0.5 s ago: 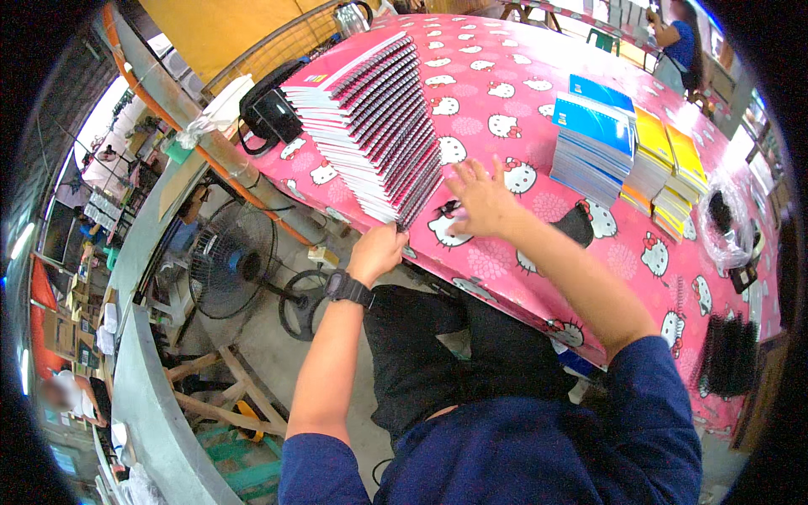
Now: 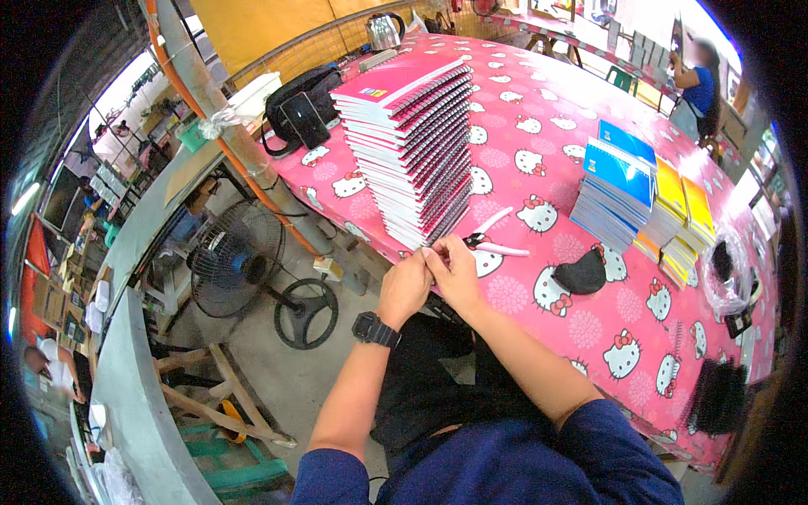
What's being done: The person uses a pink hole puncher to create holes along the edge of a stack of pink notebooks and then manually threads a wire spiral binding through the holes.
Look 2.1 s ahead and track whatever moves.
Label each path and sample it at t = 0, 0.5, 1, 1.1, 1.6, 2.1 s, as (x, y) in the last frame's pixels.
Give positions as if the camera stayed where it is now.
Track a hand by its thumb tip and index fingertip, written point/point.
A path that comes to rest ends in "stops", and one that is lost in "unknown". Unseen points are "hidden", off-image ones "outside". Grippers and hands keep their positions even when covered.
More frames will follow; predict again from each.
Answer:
small black spiral wire offcut: (425, 247) (505, 280) (769, 296) hidden hidden hidden
left hand: (433, 259)/(424, 260) (495, 294)/(490, 278) (483, 313)/(483, 288) (434, 307)/(428, 282) (444, 267)/(385, 239) (422, 253)/(376, 228)
right hand: (426, 250)/(436, 250) (507, 269)/(489, 266) unknown

